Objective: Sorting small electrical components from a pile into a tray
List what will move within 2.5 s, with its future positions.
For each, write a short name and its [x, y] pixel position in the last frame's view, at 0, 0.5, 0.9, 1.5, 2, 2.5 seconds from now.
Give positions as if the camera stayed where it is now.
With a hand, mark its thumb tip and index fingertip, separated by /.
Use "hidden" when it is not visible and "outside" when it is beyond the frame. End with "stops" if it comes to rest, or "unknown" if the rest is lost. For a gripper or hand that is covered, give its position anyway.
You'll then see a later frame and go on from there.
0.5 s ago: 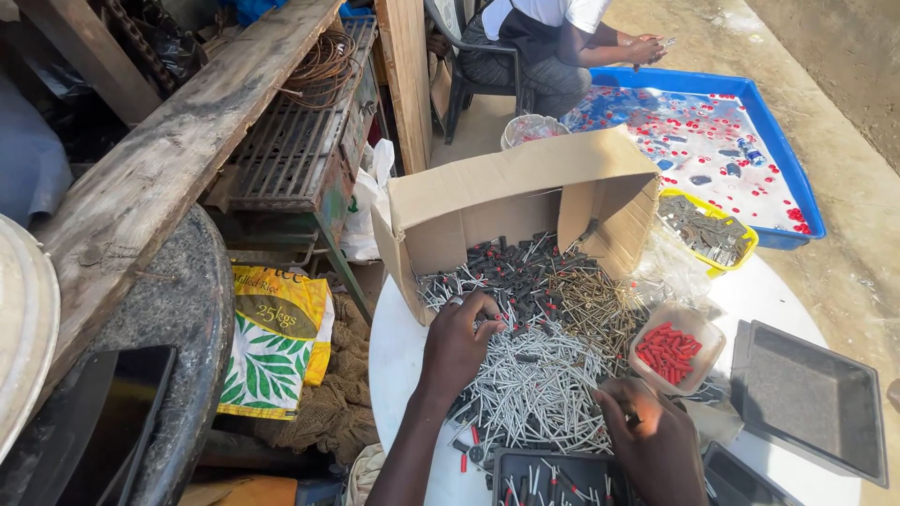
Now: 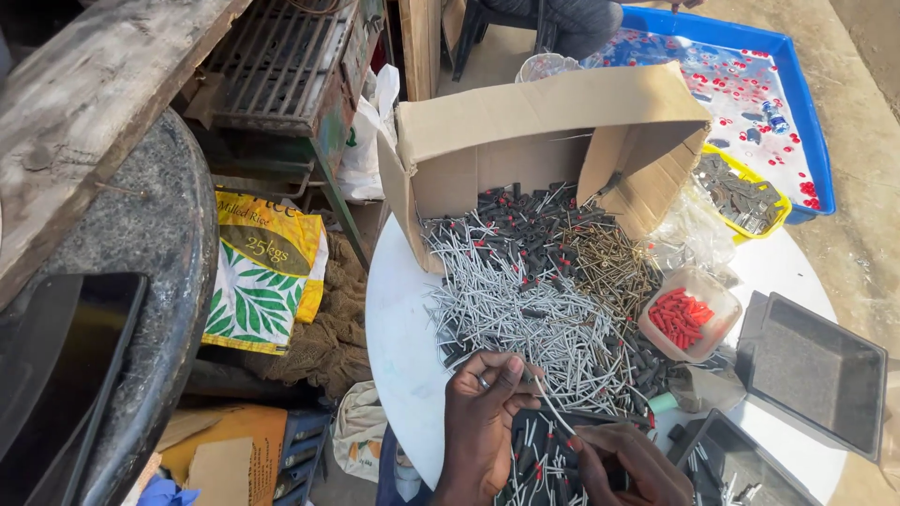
thin white rod with red end: [555, 412] [559, 423] [576, 419] [552, 436] [518, 428] [492, 423]
small red cap: [521, 313] [530, 357] [537, 396] [534, 414] hidden hidden
left hand: [519, 362]/[519, 364] [525, 367]/[522, 370] [534, 396]/[538, 373] [514, 394]/[520, 397] [510, 417]/[514, 417] [480, 406]/[484, 411]
right hand: [575, 434]/[572, 438] [586, 449]/[578, 453] [613, 444]/[604, 439] [575, 458]/[566, 456] [539, 448]/[526, 454] [556, 358]/[575, 359]

